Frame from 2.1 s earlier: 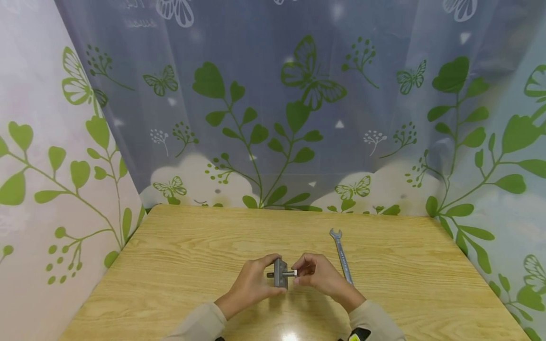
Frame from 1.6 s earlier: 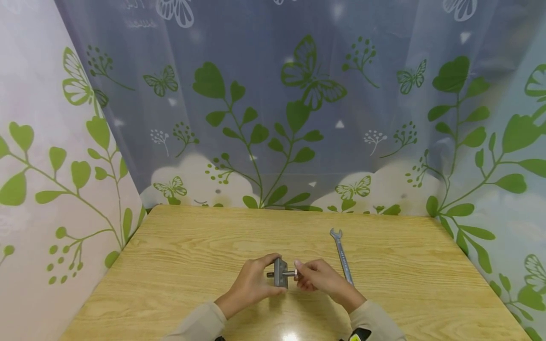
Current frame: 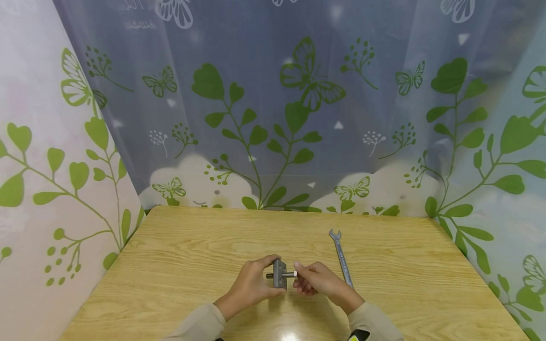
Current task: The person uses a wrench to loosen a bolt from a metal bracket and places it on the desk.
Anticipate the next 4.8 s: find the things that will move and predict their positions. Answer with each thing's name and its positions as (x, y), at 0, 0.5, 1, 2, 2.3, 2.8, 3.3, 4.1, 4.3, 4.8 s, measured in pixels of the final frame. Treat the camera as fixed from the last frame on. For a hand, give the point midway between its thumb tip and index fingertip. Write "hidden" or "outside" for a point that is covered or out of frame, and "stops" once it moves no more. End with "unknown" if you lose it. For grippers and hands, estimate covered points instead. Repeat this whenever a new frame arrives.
right hand: (294, 268) (294, 271) (292, 266) (292, 267) (292, 262) (295, 260) (293, 262) (295, 254) (299, 256) (296, 261)

